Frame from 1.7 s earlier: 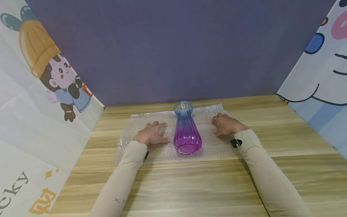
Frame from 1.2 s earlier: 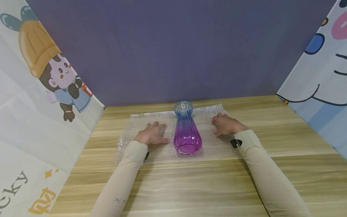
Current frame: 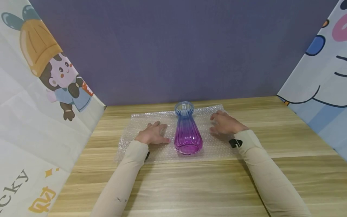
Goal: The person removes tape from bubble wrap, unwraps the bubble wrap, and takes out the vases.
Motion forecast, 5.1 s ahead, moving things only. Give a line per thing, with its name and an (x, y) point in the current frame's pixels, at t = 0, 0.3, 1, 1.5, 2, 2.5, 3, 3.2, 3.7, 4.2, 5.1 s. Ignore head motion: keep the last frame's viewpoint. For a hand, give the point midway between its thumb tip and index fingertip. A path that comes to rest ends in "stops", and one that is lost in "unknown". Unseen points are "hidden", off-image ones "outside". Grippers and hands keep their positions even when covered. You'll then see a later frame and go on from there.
blue and purple glass vase: (187, 130) (187, 130) (187, 130) (187, 130) (186, 130) (187, 130) (187, 130) (187, 131) (187, 130) (187, 130) (190, 122)
right hand: (212, 125) (206, 119) (194, 120) (191, 125) (190, 125) (191, 126) (190, 126) (190, 126) (191, 126) (191, 126) (196, 118)

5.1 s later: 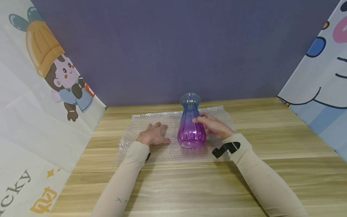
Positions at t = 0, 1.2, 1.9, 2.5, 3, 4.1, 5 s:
blue and purple glass vase: (191, 122) (204, 107) (211, 103) (216, 99) (219, 98) (224, 96) (231, 95)
right hand: (197, 119) (210, 107) (215, 104) (219, 102) (221, 101) (226, 101) (232, 99)

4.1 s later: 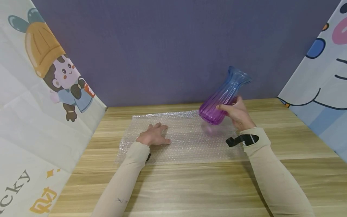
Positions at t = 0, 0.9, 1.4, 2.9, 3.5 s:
blue and purple glass vase: (223, 97) (230, 96) (234, 96) (249, 93) hidden
right hand: (226, 102) (231, 100) (235, 99) (249, 97) unknown

